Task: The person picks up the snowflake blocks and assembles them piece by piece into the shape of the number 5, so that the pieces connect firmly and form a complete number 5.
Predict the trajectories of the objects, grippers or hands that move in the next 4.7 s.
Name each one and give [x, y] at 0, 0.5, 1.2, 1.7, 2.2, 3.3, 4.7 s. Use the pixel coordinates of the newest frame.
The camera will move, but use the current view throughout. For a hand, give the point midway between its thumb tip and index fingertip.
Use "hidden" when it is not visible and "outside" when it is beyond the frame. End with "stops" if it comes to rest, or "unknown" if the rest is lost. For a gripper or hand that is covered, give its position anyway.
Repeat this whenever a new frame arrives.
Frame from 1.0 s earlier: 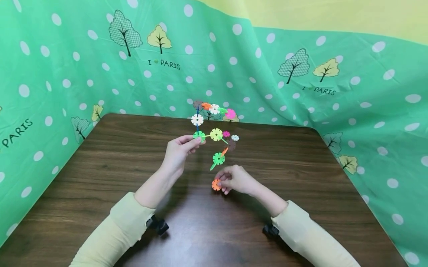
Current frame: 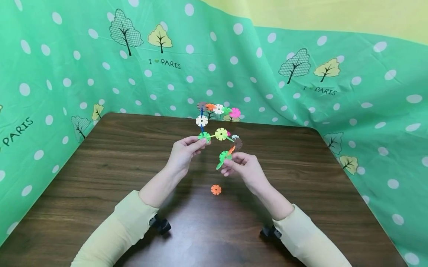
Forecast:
multicolored snowflake block assembly: [221, 134] [232, 132] [250, 129] [252, 129] [252, 129] [254, 130] [252, 134]
orange snowflake block: [216, 190] [216, 190] [217, 190] [214, 189] [226, 163] [230, 159] [229, 163]
left hand: [212, 139] [225, 156] [224, 191] [222, 188] [229, 164] [234, 159] [236, 163]
right hand: [230, 163] [244, 157] [257, 155] [259, 155] [257, 156] [254, 157] [250, 161]

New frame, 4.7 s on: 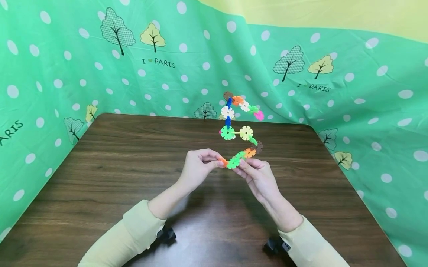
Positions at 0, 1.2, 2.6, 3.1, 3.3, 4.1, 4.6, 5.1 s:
multicolored snowflake block assembly: [246, 133] [245, 134] [232, 130] [233, 131] [238, 133] [232, 130] [224, 131] [206, 146]
orange snowflake block: [223, 162] [223, 165] [217, 162] [213, 163] [213, 162] [215, 161] [216, 164] [211, 170]
left hand: [231, 162] [231, 165] [226, 162] [221, 162] [222, 163] [220, 158] [218, 136] [239, 140]
right hand: [245, 160] [245, 162] [233, 162] [231, 165] [231, 166] [231, 161] [231, 163] [224, 167]

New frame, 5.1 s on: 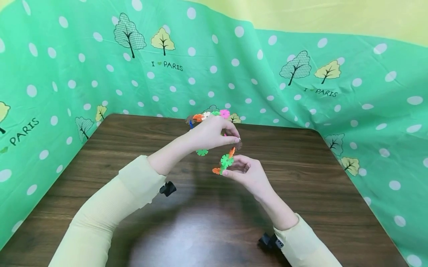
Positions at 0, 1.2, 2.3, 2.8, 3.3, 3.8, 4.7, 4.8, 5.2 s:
multicolored snowflake block assembly: [213, 147] [211, 151] [208, 161] [213, 163] [214, 165] [213, 168] [207, 167] [210, 169] [209, 175]
orange snowflake block: [217, 171] hidden hidden [256, 141] [260, 145] [256, 147] [252, 145] stops
left hand: [245, 142] [224, 133] [228, 142] [227, 144] [234, 148] [237, 153] [230, 147] [234, 145] [238, 148]
right hand: [230, 168] [245, 152] [236, 146] [247, 140] [250, 144] [246, 146] stops

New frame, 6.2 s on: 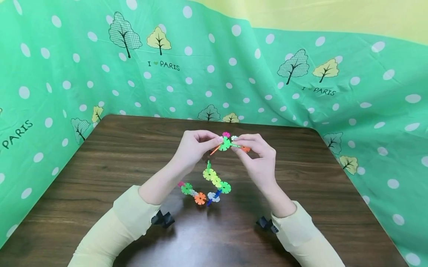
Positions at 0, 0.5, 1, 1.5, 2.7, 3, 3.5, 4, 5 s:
multicolored snowflake block assembly: [209, 174] [205, 179] [213, 175] [204, 182] [196, 178] [196, 178] [198, 176] [199, 174] [211, 172]
orange snowflake block: [245, 149] [240, 144] [234, 139] [222, 142] [204, 137] [204, 137] [204, 136] [207, 135] [215, 138]
white snowflake block: [235, 138] [235, 138] [235, 138] [235, 138] [235, 138] [233, 137] [235, 137] [237, 130] [222, 138]
left hand: [229, 141] [228, 146] [220, 144] [224, 142] [206, 137] [206, 137] [206, 136] [210, 134] [217, 137]
right hand: [240, 146] [236, 152] [241, 138] [230, 141] [242, 135] [244, 138] [246, 138] [247, 129] [236, 139]

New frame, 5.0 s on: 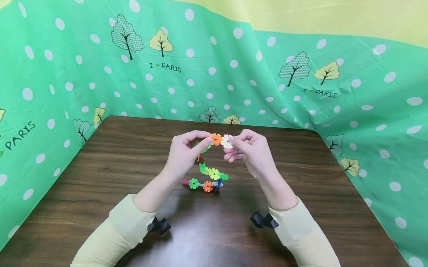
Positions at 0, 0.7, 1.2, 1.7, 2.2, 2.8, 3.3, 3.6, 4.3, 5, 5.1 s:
orange snowflake block: [216, 139] [216, 141] [212, 144] [204, 139] [199, 138] [196, 138] [197, 138] [197, 137] [199, 136] [204, 138] [204, 138]
white snowflake block: [227, 141] [226, 143] [222, 145] [216, 140] [212, 140] [208, 139] [209, 139] [209, 139] [211, 138] [216, 140] [216, 140]
left hand: [219, 139] [221, 141] [225, 145] [217, 141] [211, 141] [208, 141] [208, 141] [208, 141] [211, 138] [216, 140] [217, 140]
right hand: [238, 141] [238, 144] [235, 145] [238, 136] [239, 135] [235, 137] [234, 138] [236, 139] [240, 130] [239, 140] [238, 141]

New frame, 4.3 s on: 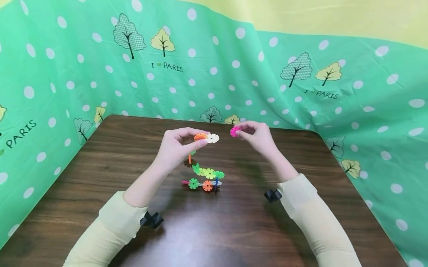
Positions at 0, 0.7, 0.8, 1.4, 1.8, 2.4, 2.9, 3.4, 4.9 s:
multicolored snowflake block assembly: [209, 174] [211, 174] [211, 174] [214, 176] [217, 176] [217, 176] [220, 175] [220, 171] [216, 156]
orange snowflake block: [201, 136] [205, 138] [206, 139] [209, 142] [210, 143] [211, 145] [214, 141] [215, 135] [182, 134]
white snowflake block: [213, 138] [217, 140] [218, 140] [221, 144] [223, 145] [223, 147] [226, 142] [227, 137] [187, 127]
pink snowflake block: [235, 131] [231, 142] [232, 142] [233, 144] [235, 146] [235, 146] [239, 143] [243, 139] [192, 121]
left hand: [213, 138] [218, 140] [219, 140] [223, 144] [224, 145] [225, 146] [227, 142] [229, 137] [188, 134]
right hand: [241, 131] [241, 141] [240, 141] [238, 144] [240, 145] [239, 146] [238, 170] [232, 184] [256, 155]

